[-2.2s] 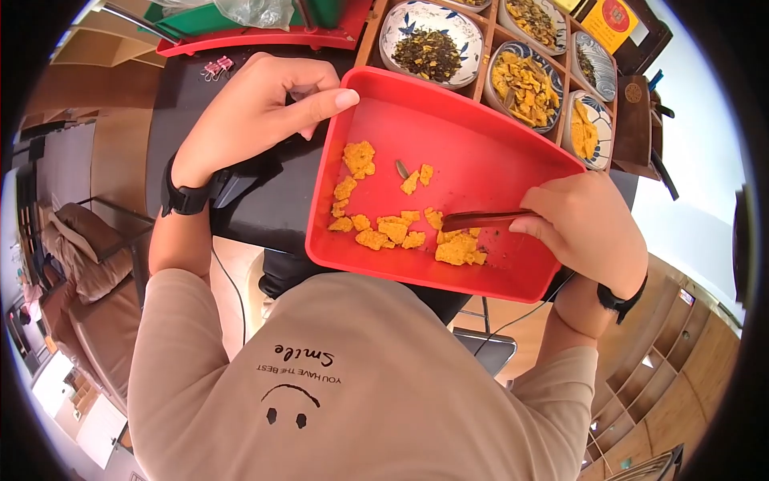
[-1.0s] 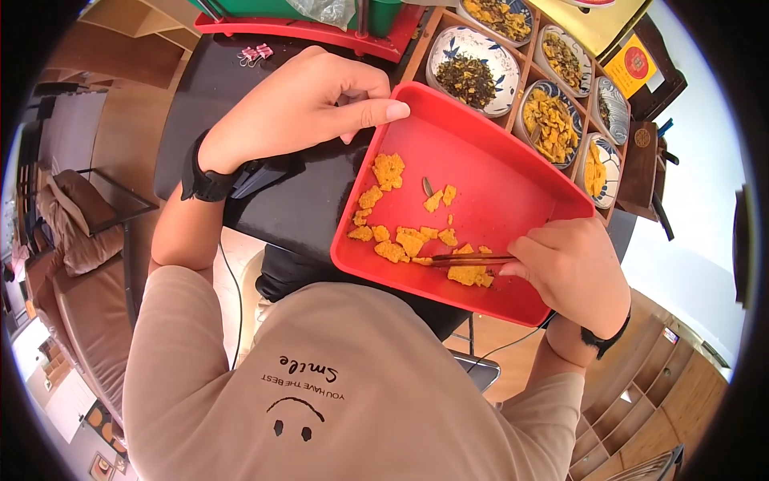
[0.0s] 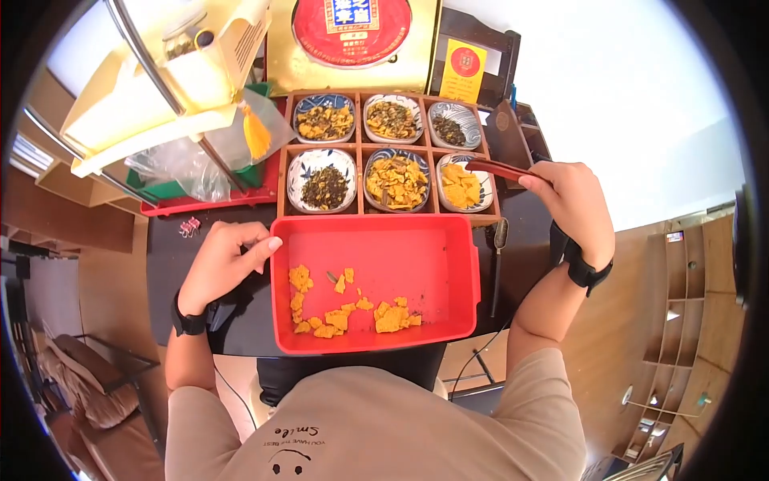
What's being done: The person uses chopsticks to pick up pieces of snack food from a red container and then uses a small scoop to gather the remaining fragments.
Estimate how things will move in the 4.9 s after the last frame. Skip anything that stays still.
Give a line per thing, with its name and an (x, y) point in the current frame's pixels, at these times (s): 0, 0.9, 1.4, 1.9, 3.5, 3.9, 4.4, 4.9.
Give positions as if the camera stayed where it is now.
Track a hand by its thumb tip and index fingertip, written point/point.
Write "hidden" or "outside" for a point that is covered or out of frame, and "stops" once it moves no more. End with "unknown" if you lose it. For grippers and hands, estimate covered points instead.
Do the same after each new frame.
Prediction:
brown wooden tongs: (501, 170) (413, 283) (423, 282) (428, 294) (406, 290) (428, 255) (502, 160) (381, 257)
large yellow snack chip: hidden hidden hidden hidden (364, 315) (379, 275) hidden hidden
right hand: (525, 177)/(534, 180) (439, 279)/(446, 263) (448, 280)/(449, 260) (450, 290)/(454, 273) (430, 285)/(451, 268) (458, 248)/(474, 236) (527, 171)/(538, 177) (407, 259)/(422, 244)

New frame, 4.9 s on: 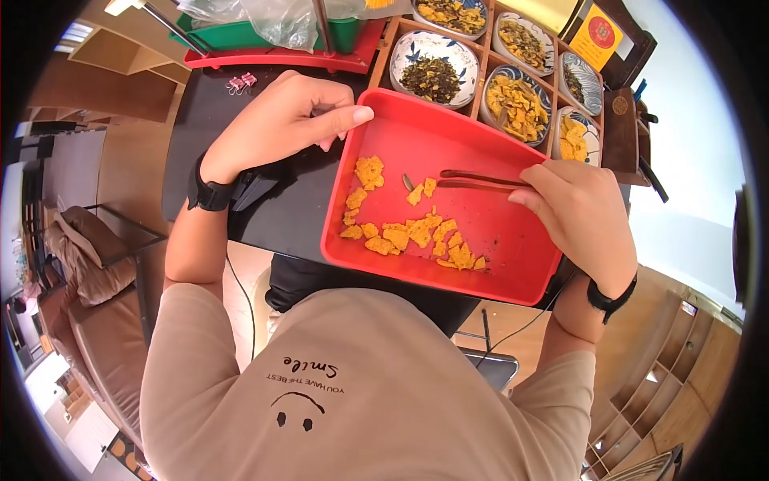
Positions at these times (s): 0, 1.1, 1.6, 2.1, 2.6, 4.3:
brown wooden tongs: (484, 182) (474, 224) (473, 239) (487, 224) (627, 145) (480, 216)
right hand: (515, 197)/(536, 188) (504, 231)/(528, 221) (502, 244)/(527, 230) (521, 232)/(546, 221) (650, 170)/(651, 178) (513, 221)/(528, 207)

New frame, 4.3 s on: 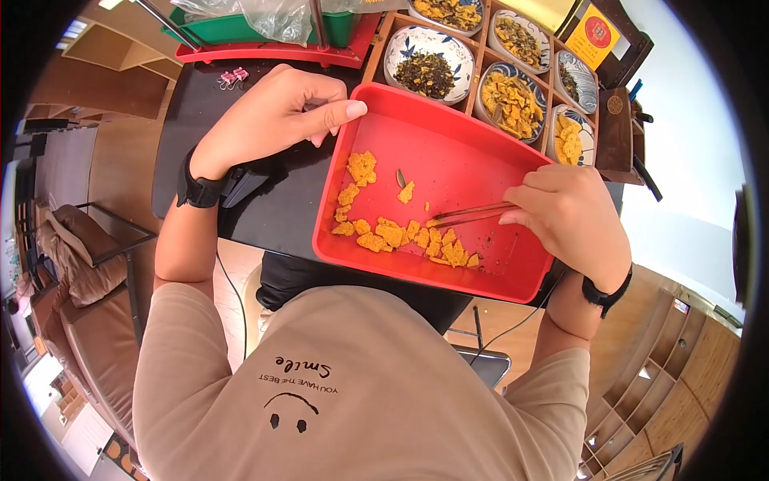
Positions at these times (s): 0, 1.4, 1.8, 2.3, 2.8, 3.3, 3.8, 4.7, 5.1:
brown wooden tongs: (475, 213) (570, 141) (571, 140) (565, 129) (585, 140) (579, 143) (443, 162) (415, 165) (407, 173)
right hand: (508, 218)/(523, 204) (600, 163)/(607, 148) (598, 161)/(605, 144) (599, 153)/(606, 140) (614, 164)/(622, 157) (616, 170)/(625, 158) (513, 188)/(490, 158) (491, 184)/(457, 148) (437, 189)/(439, 166)

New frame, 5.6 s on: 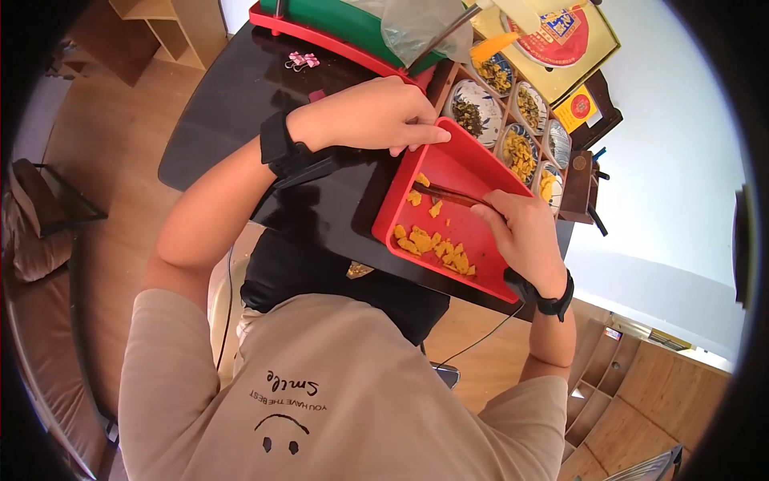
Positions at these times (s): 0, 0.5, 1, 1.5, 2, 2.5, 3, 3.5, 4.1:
brown wooden tongs: (453, 196) (572, 203) (487, 229) (462, 221) (478, 217) (578, 207) (486, 200) (454, 187) (489, 221)
dark seed-like sliver: (433, 196) (433, 196) (433, 196) (433, 196) (451, 189) hidden hidden hidden hidden
right hand: (478, 209)/(489, 209) (582, 225)/(581, 231) (504, 254)/(514, 252) (478, 242)/(490, 247) (500, 238)/(509, 241) (586, 228)/(585, 233) (516, 231)/(517, 211) (486, 235)/(475, 195) (519, 253)/(514, 225)

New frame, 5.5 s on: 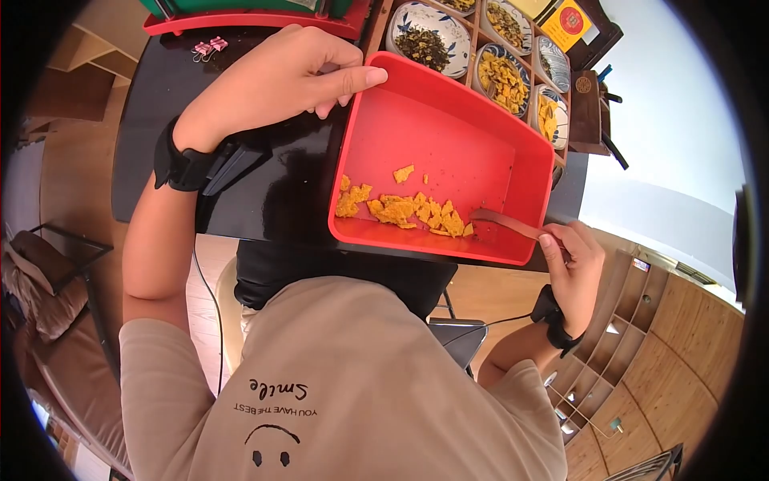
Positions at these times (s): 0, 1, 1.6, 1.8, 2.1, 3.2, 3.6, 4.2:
brown wooden tongs: (509, 224) (490, 224) (484, 226) (483, 223) (485, 218) (475, 227) stops
left hand: (380, 82)/(339, 96) (387, 81)/(338, 97) (383, 79)/(335, 96) (379, 83)/(335, 83) (375, 82)/(332, 77) stops
right hand: (541, 235)/(546, 229) (512, 244)/(522, 227) (509, 248)/(520, 229) (510, 245)/(520, 228) (515, 237)/(520, 221) (503, 243)/(515, 229) stops

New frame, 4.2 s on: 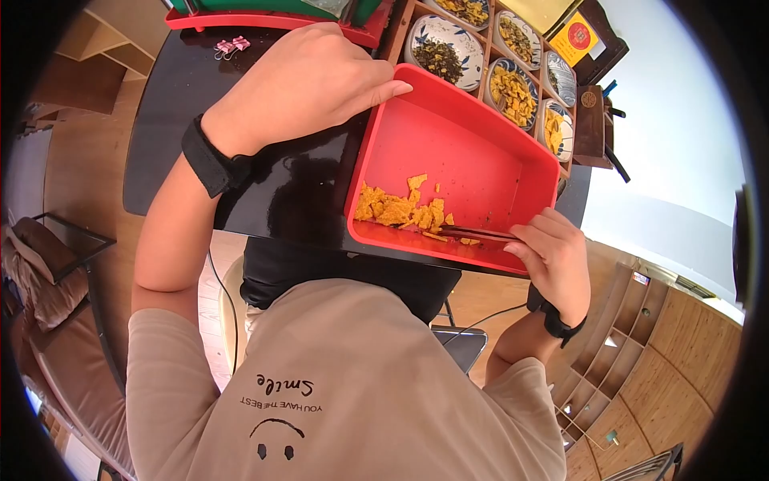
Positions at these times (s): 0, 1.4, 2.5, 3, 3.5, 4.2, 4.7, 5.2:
brown wooden tongs: (478, 233) (484, 221) (465, 224) (454, 220) (442, 211) (436, 204) (490, 208) (479, 213)
right hand: (507, 248)/(516, 233) (506, 239)/(518, 225) (490, 241)/(502, 228) (480, 236)/(494, 226) (473, 229)/(486, 220) (466, 225)/(482, 216) (512, 227)/(523, 220) (502, 230)/(512, 217)

